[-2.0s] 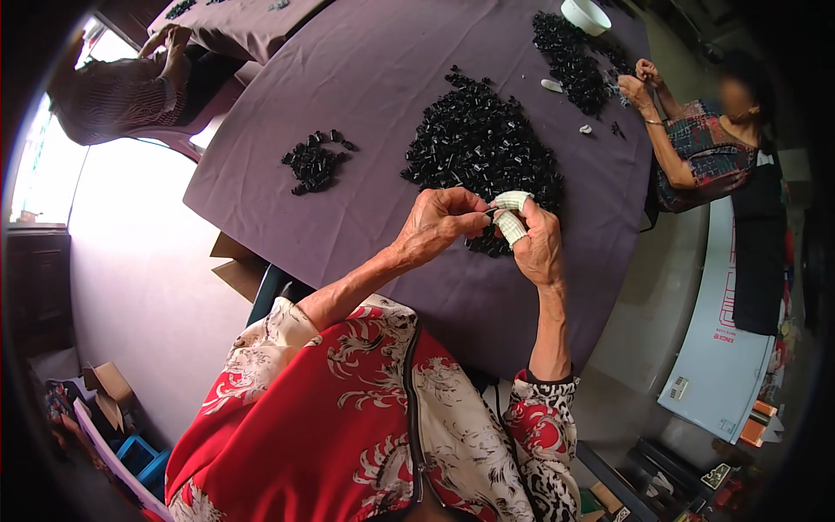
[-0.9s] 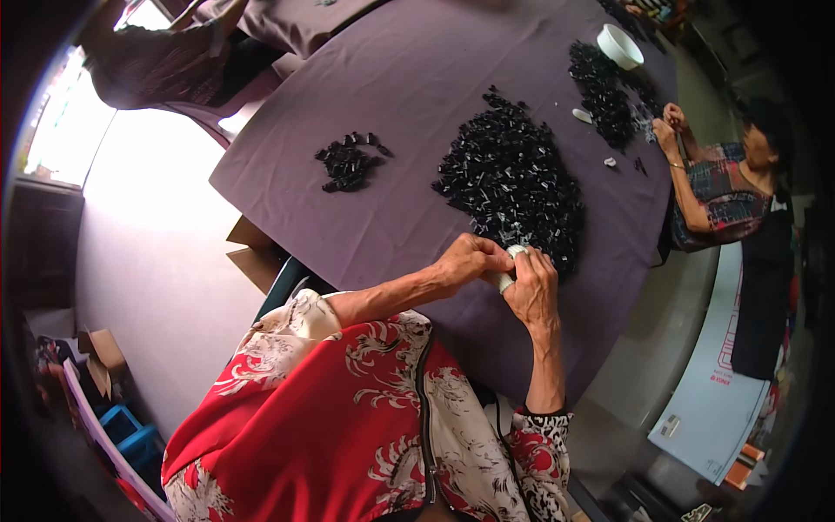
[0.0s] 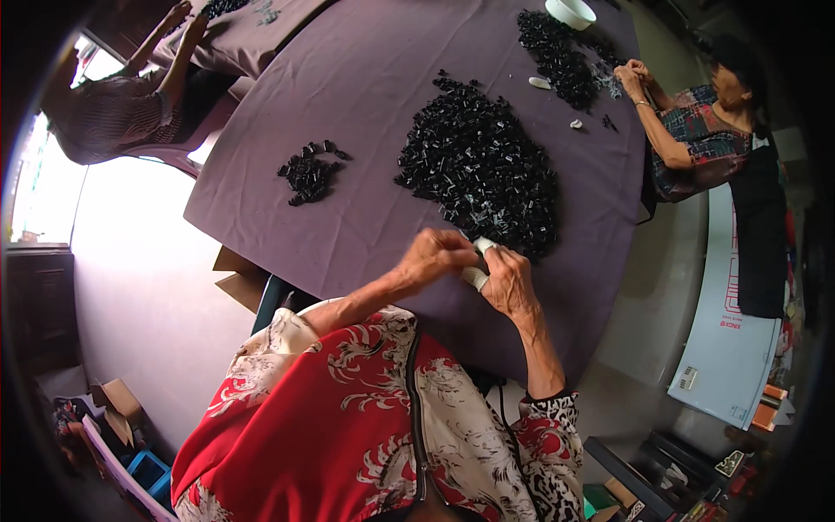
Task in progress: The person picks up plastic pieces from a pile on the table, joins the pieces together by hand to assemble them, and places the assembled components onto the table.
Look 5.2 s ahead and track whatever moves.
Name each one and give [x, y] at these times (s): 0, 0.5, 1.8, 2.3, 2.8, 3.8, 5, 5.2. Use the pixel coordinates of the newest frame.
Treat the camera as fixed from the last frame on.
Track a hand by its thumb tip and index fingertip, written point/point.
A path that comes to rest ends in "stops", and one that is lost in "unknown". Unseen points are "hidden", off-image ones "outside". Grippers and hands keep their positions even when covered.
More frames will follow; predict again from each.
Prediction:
small translucent plastic pin: hidden hidden hidden [468, 202] [478, 210] [474, 224] [480, 215] [478, 213]
left hand: [469, 253]/[469, 252] [336, 175]/[333, 166] [454, 214]/[451, 210] [459, 201]/[460, 204] [447, 190]/[442, 191] [432, 222]/[433, 219] [469, 221]/[470, 215] [469, 220]/[470, 216]
right hand: [473, 263]/[487, 257] [470, 226]/[465, 223] [473, 217]/[474, 214] [485, 206]/[476, 204] [486, 213]/[483, 209] [484, 229]/[479, 224] [491, 222]/[485, 211] [487, 225]/[484, 212]

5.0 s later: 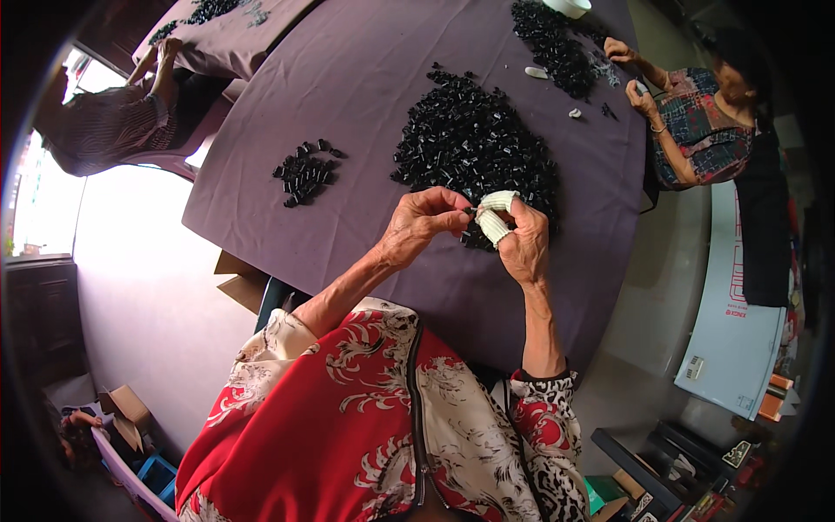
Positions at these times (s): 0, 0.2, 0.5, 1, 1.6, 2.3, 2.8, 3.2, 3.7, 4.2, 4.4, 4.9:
small black plastic piece: [470, 211] [469, 210] [471, 207] [473, 203] [476, 211] [463, 188] [444, 188] [440, 188] [439, 187] [437, 186] [441, 184] [449, 180]
left hand: [466, 217]/[467, 210] [467, 215]/[467, 211] [464, 224]/[466, 213] [458, 194]/[468, 197] [467, 207]/[476, 204] [459, 192]/[460, 191] [439, 191]/[441, 191] [437, 190]/[438, 191] unknown
right hand: [489, 217]/[483, 205] [486, 219]/[481, 207] [479, 218]/[477, 208] [487, 215]/[485, 206] [489, 215]/[489, 206] [516, 209]/[516, 197] [481, 218]/[479, 208] [484, 208]/[482, 198] [474, 212]/[471, 204] [447, 202]/[444, 202] [439, 201]/[439, 204] [482, 180]/[476, 177]

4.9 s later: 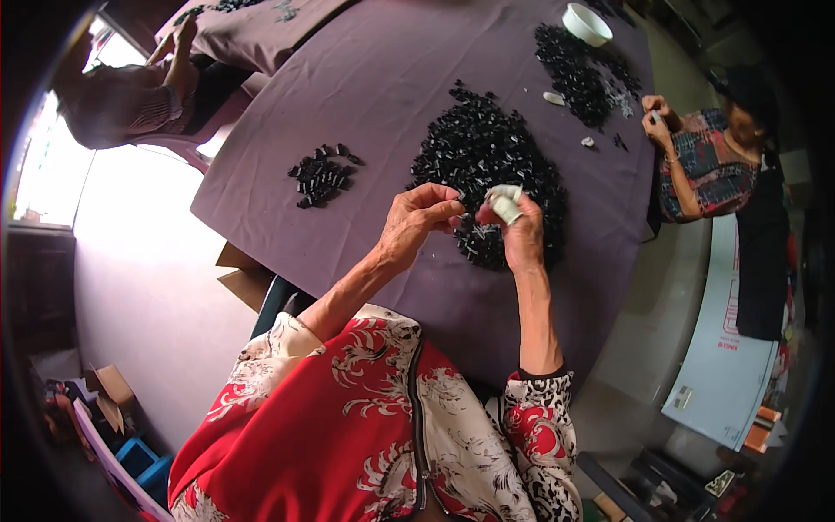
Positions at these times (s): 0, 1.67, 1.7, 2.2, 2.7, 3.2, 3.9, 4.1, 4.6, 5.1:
small black plastic piece: [462, 197] [500, 218] [501, 218] [506, 223] [511, 225] [517, 219] [509, 224] [507, 230] hidden hidden
left hand: [456, 203]/[457, 201] [497, 221]/[500, 219] [496, 222]/[499, 220] [501, 224]/[504, 221] [505, 228]/[505, 225] [509, 226]/[510, 222] [503, 221]/[502, 223] [503, 228]/[503, 231] [489, 244]/[489, 251] [495, 258]/[493, 263]
right hand: [493, 200]/[487, 196] [514, 227]/[514, 212] [514, 227]/[515, 213] [523, 224]/[519, 210] [526, 219]/[525, 207] [530, 222]/[531, 209] [506, 235]/[517, 211] [503, 241]/[514, 229] [486, 253]/[500, 251] [489, 262]/[503, 265]

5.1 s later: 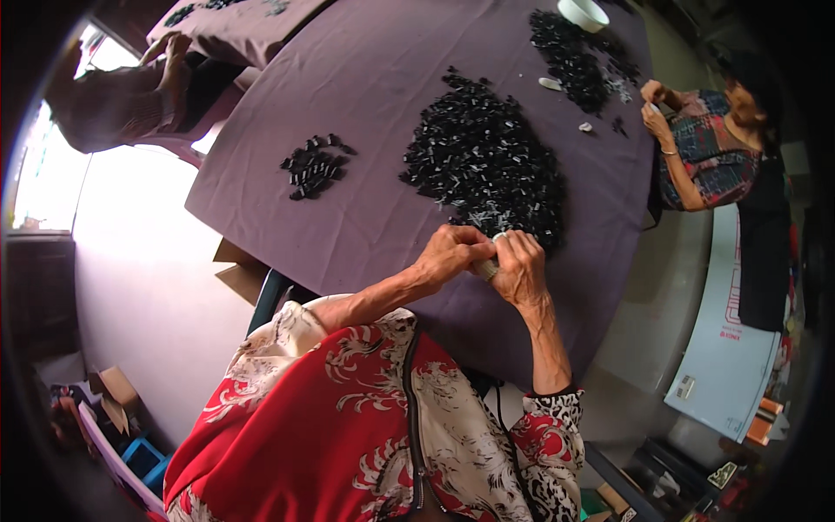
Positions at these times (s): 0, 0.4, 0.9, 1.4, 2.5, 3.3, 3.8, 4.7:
small black plastic piece: hidden hidden hidden hidden hidden hidden [470, 212] [473, 187]
left hand: [490, 246]/[488, 251] [485, 263]/[483, 267] [338, 174]/[335, 166] [440, 213]/[432, 208] [431, 217]/[429, 209] [417, 195]/[416, 186] [458, 208]/[465, 206] [464, 184]/[470, 182]
right hand: [484, 250]/[499, 253] [474, 267]/[492, 264] [484, 236]/[484, 225] [485, 243]/[484, 235] [485, 246]/[481, 238] [486, 250]/[483, 243] [488, 223]/[483, 212] [492, 199]/[495, 184]

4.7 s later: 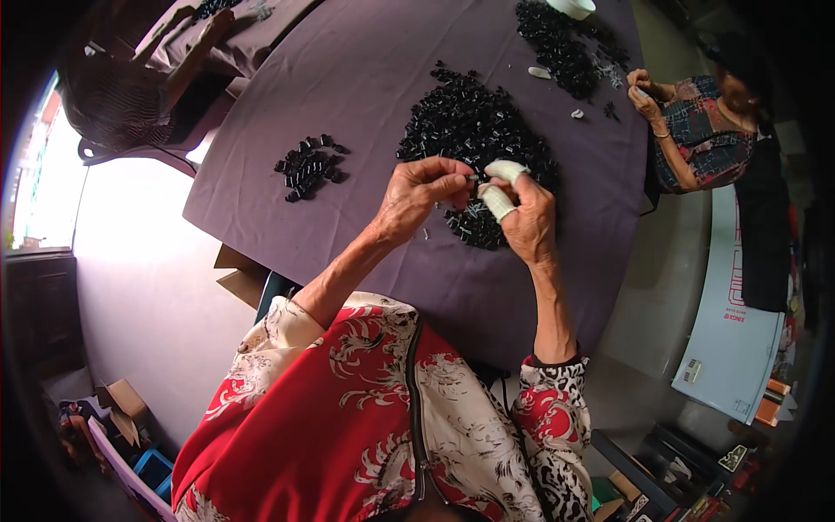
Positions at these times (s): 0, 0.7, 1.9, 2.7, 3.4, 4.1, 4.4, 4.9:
small black plastic piece: [472, 179] [463, 177] [489, 203] [492, 206] [492, 212] hidden hidden hidden
left hand: [463, 176]/[469, 174] [451, 175]/[457, 172] [479, 202]/[487, 202] [485, 203]/[491, 202] [486, 211]/[488, 213] [491, 251]/[490, 256] [492, 263]/[491, 266] [353, 177]/[351, 168]
right hand: [492, 190]/[494, 175] [487, 217]/[484, 201] [504, 217]/[503, 202] [512, 210]/[502, 194] [495, 221]/[501, 216] [493, 255]/[498, 255] [483, 264]/[498, 263] [504, 230]/[501, 220]

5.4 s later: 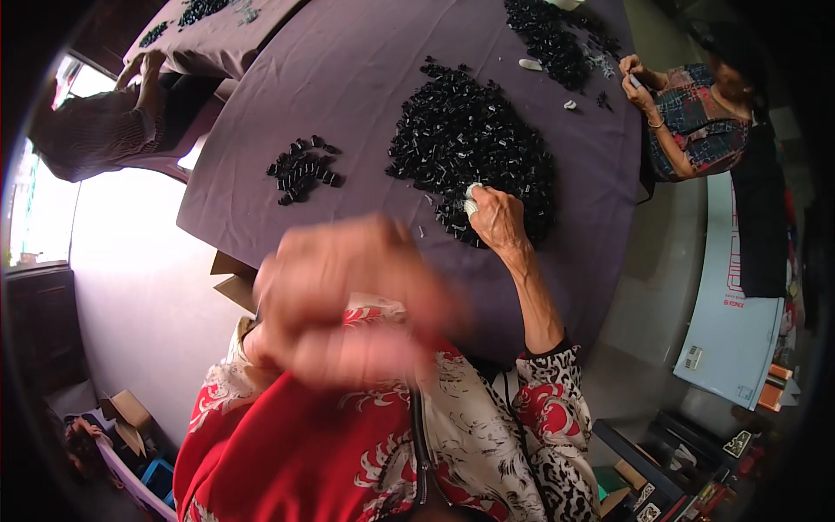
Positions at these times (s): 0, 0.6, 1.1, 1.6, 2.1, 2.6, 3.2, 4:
left hand: [440, 314]/[444, 266] outside outside [480, 200]/[474, 199] [470, 182]/[467, 192] [462, 195]/[461, 193] [474, 244]/[476, 234] [463, 239]/[459, 230]
right hand: [487, 202]/[485, 205] [484, 205]/[482, 205] [491, 201]/[490, 195] [494, 209]/[488, 197] [493, 199]/[492, 186] [509, 197]/[505, 189] [517, 227]/[512, 221] [503, 234]/[498, 228]

